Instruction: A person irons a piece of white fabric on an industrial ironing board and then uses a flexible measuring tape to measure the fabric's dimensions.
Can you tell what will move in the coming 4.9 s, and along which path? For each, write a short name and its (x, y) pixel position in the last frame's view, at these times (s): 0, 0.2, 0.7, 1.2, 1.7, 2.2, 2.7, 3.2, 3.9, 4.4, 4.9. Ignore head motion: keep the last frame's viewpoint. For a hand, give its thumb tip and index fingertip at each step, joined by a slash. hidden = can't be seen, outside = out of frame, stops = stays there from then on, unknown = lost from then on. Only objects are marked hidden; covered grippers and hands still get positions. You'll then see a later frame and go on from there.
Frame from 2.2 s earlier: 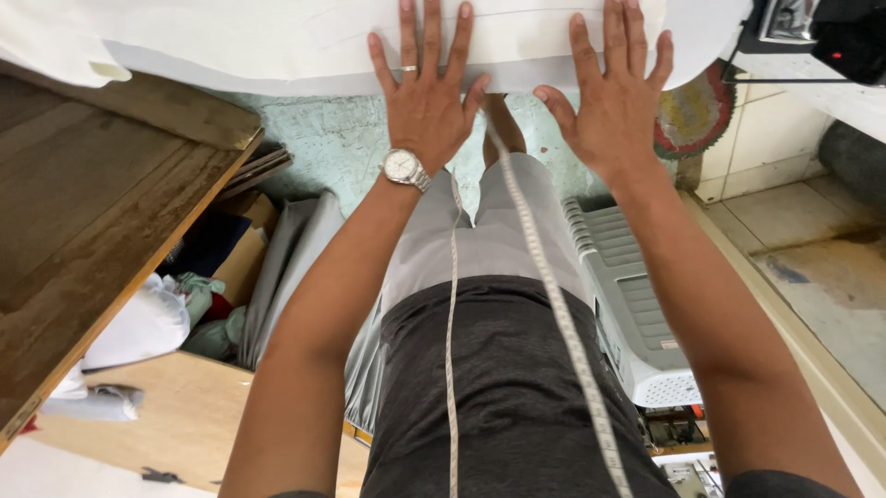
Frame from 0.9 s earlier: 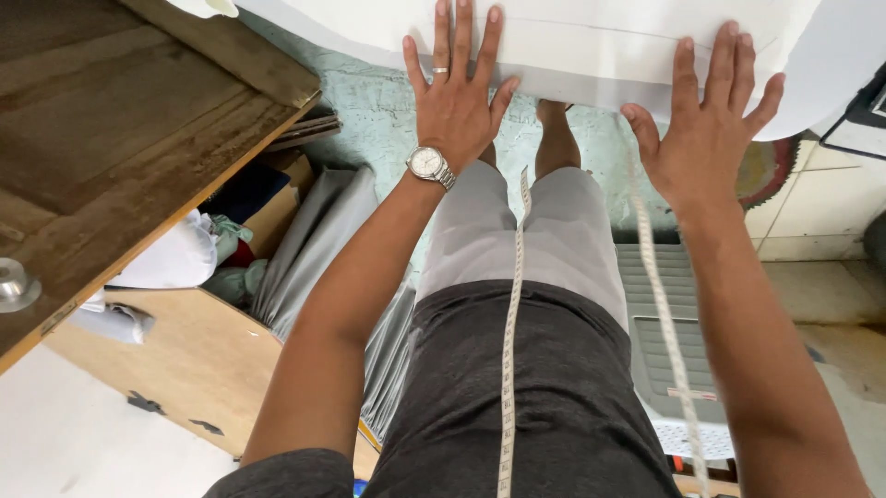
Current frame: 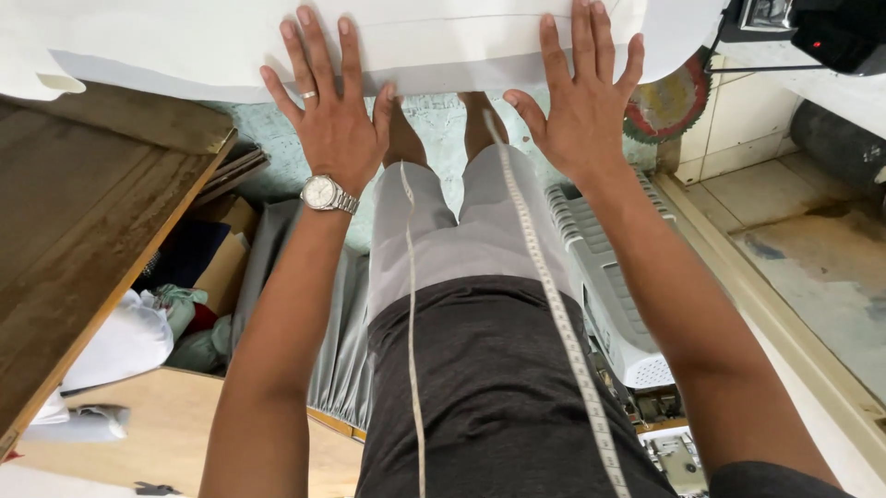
narrow white fabric strip: (464, 35) (464, 32) (464, 33) (446, 35) (446, 36) (445, 35) (460, 36) (464, 38) (477, 34) stops
left hand: (395, 82)/(345, 22) (396, 87)/(345, 25) (392, 85)/(340, 26) (337, 67)/(306, 22) (402, 72)/(352, 21) (391, 82)/(348, 27) (392, 79)/(342, 21) (385, 84)/(330, 26) (398, 83)/(346, 29) (398, 80)/(347, 31) (342, 64)/(302, 28)
right hand: (506, 92)/(545, 15) (517, 88)/(558, 15) (522, 91)/(563, 14) (548, 70)/(576, 6) (549, 61)/(568, 0) (551, 70)/(561, 33) (564, 55)/(588, 8) (570, 60)/(601, 8) (577, 58)/(613, 5) (581, 50)/(611, 0) (603, 31)/(619, 3)

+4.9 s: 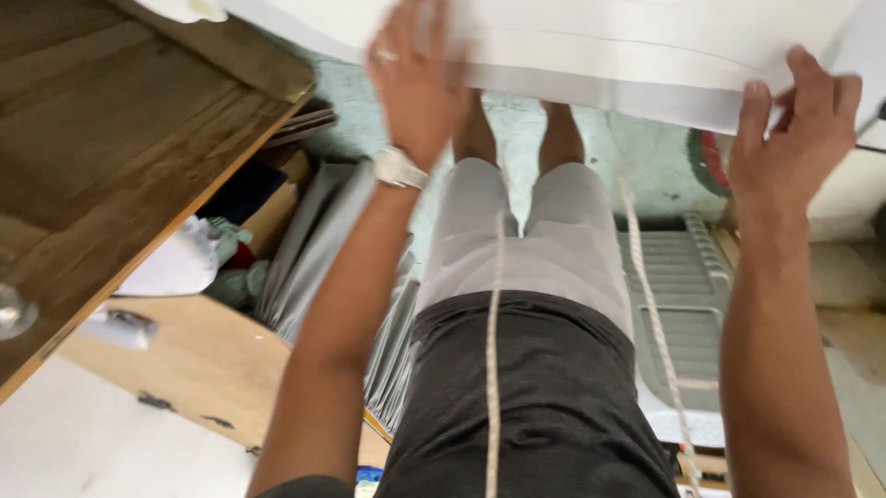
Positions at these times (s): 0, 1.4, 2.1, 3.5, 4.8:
narrow white fabric strip: (616, 55) (653, 171) (606, 32) (606, 55) (445, 167)
left hand: (472, 50)/(446, 5) (551, 172)/(555, 162) unknown
right hand: (759, 79)/(790, 54) (764, 192)/(802, 184) (757, 87)/(773, 69) (754, 90)/(801, 69) (482, 365)/(480, 347)

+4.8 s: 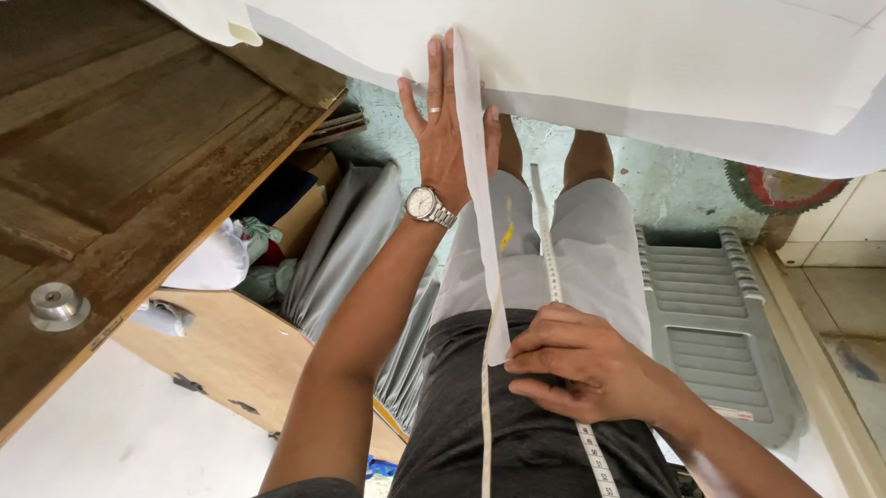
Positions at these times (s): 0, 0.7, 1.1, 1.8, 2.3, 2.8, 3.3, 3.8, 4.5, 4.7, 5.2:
narrow white fabric strip: (478, 187) (514, 189) (557, 152) (638, 70) (637, 69) (642, 71) (642, 69) (640, 70) (650, 69) stops
left hand: (491, 106)/(467, 55) (501, 106)/(469, 62) (496, 100)/(483, 88) (497, 97)/(472, 51) (496, 99)/(466, 41) (499, 98)/(466, 37) (500, 98)/(467, 39) (499, 99)/(464, 37) (514, 95)/(487, 41) stops
right hand: (507, 389)/(506, 372) (532, 372)/(531, 354) (734, 196)/(728, 183) (801, 106)/(815, 86) (799, 105)/(817, 81) (790, 101)/(837, 65) (792, 105)/(841, 67) (788, 105)/(835, 69) (797, 108)/(844, 70) stops

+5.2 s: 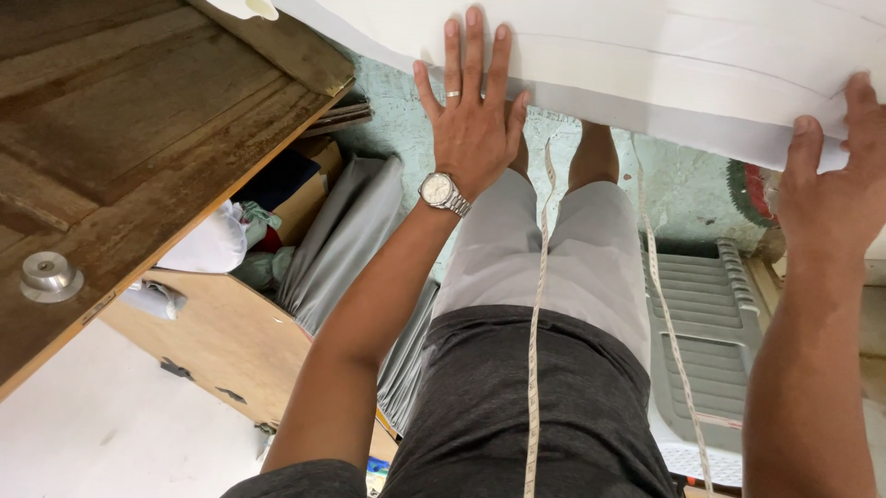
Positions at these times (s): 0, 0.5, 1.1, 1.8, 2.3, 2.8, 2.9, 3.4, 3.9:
narrow white fabric strip: (664, 69) (661, 68) (662, 61) (693, 76) (681, 80) (683, 66) (684, 65) (666, 63) (666, 63)
black and chrome steam iron: outside outside outside outside outside outside outside (833, 114) (806, 106)
left hand: (527, 88)/(503, 29) (527, 81)/(504, 19) (522, 41)/(498, 14) (619, 37)/(661, 19) (633, 39)/(660, 23) (612, 49)/(661, 21) (610, 47)/(669, 10) (611, 38)/outside (569, 42)/(589, 16)
right hand: (806, 120)/(862, 78) (822, 99)/(863, 73) (820, 81)/(852, 61) (821, 90)/(857, 72) outside outside outside (747, 113)/(859, 89) (769, 115)/(878, 90)

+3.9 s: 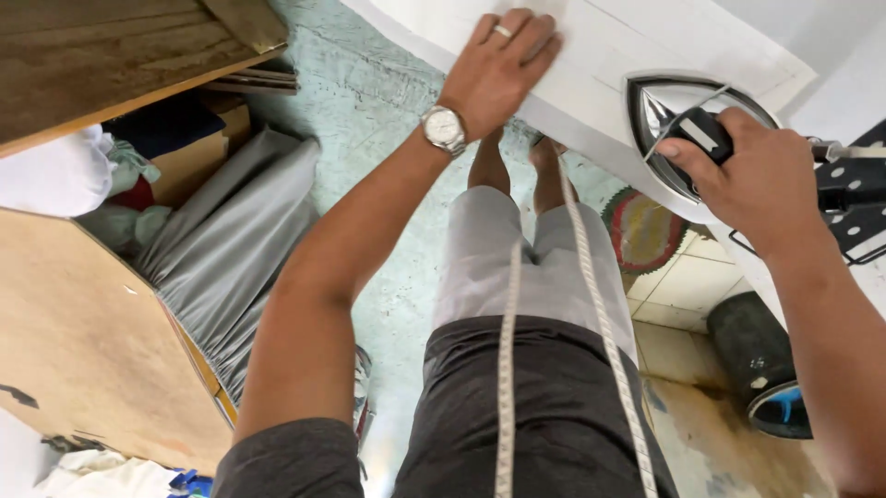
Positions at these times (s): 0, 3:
black and chrome steam iron: (706, 138) (628, 62)
left hand: (536, 54)/(559, 35) outside
right hand: (667, 154)/(729, 154) (567, 96)/(642, 78)

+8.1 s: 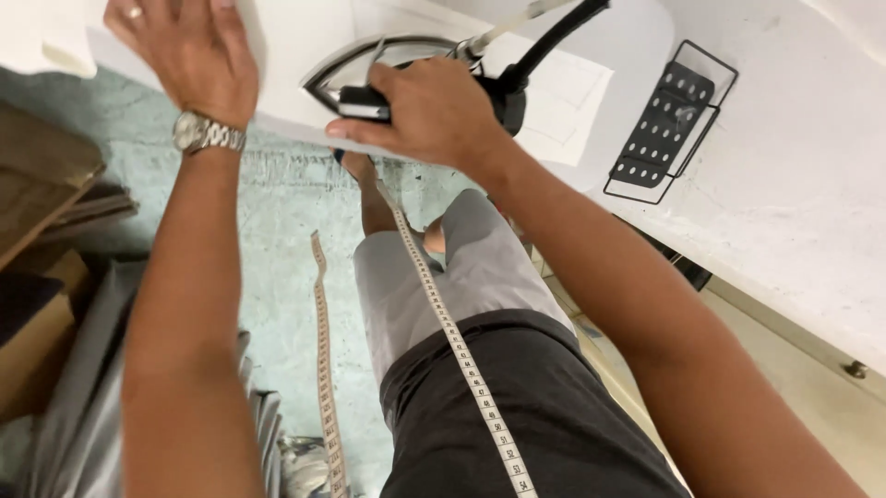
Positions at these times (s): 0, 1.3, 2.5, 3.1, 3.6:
black and chrome steam iron: (408, 87) (403, 84) (592, 136) (695, 174) (665, 124)
left hand: outside outside (424, 128)/(378, 74) (445, 217)/(411, 192) (448, 307)/(431, 285)
right hand: (336, 133)/(388, 110) (285, 129)/(357, 113) (552, 150)/(576, 140) (706, 123)/(705, 157) (721, 66)/(710, 80)

